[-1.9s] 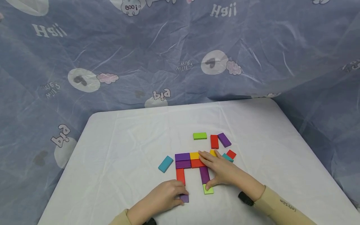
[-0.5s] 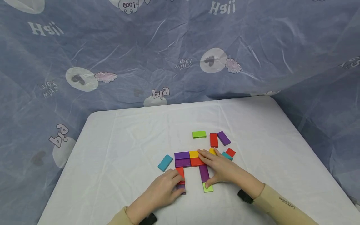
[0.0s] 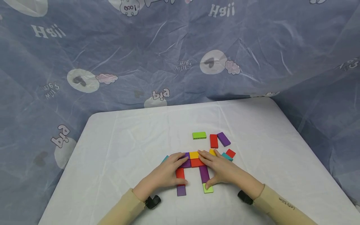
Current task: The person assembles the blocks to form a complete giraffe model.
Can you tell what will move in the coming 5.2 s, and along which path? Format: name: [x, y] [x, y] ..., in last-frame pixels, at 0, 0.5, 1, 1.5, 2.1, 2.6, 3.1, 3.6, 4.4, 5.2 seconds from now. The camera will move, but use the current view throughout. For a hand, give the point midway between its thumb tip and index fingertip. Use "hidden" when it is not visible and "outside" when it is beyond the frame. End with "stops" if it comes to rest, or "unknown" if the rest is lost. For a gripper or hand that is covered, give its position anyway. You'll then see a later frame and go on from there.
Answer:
right hand: [205, 172] [206, 173] [205, 172] [212, 157] [214, 156] [212, 153] [209, 154] [204, 157] [204, 157] [212, 153]

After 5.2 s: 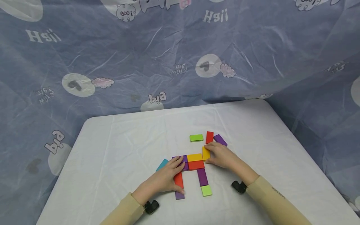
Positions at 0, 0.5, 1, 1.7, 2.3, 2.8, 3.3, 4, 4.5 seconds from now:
right hand: [209, 154] [208, 154] [212, 143] [212, 138] [209, 139] [209, 139] [209, 139] [209, 147] [209, 147]

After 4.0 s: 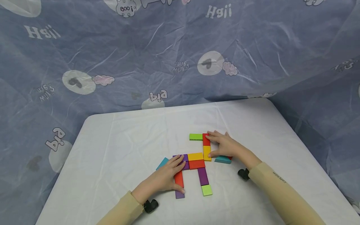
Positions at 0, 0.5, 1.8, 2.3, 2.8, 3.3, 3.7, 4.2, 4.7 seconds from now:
lime green rectangular block: [196, 137] [196, 137] [192, 139] [203, 124] [207, 128] stops
right hand: [211, 146] [211, 146] [195, 140] [205, 121] [211, 128] stops

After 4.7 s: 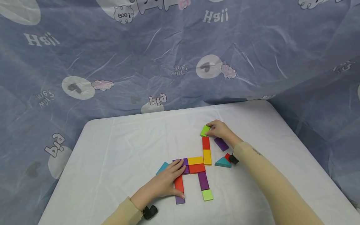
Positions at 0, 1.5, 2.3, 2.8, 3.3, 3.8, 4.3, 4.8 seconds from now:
right hand: [210, 129] [206, 129] [207, 130] [207, 130] [206, 131] [207, 141] [208, 140] [223, 144]

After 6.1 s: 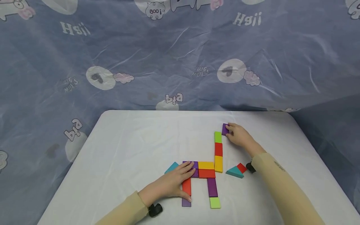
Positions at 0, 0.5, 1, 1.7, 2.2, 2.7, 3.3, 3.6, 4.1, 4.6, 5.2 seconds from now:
purple rectangular block: [225, 129] [223, 127] [220, 125] stops
small red square block: [241, 167] [241, 167] [241, 167] [241, 167] [241, 167] [241, 167] [241, 167] [241, 167] [242, 168] [238, 150] [226, 125]
right hand: [230, 130] [228, 128] [225, 126] [223, 126] [221, 128] [221, 129] [230, 132] [239, 155] [244, 169] [241, 150] [230, 125]

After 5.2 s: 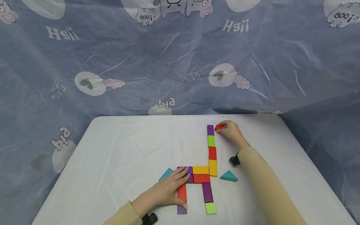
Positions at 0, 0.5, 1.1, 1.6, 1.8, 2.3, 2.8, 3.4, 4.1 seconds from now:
small red square block: [219, 128] [218, 127] [217, 123] [213, 121] [212, 121] stops
right hand: [223, 128] [223, 126] [224, 123] [219, 122] [216, 123] [214, 124] unknown

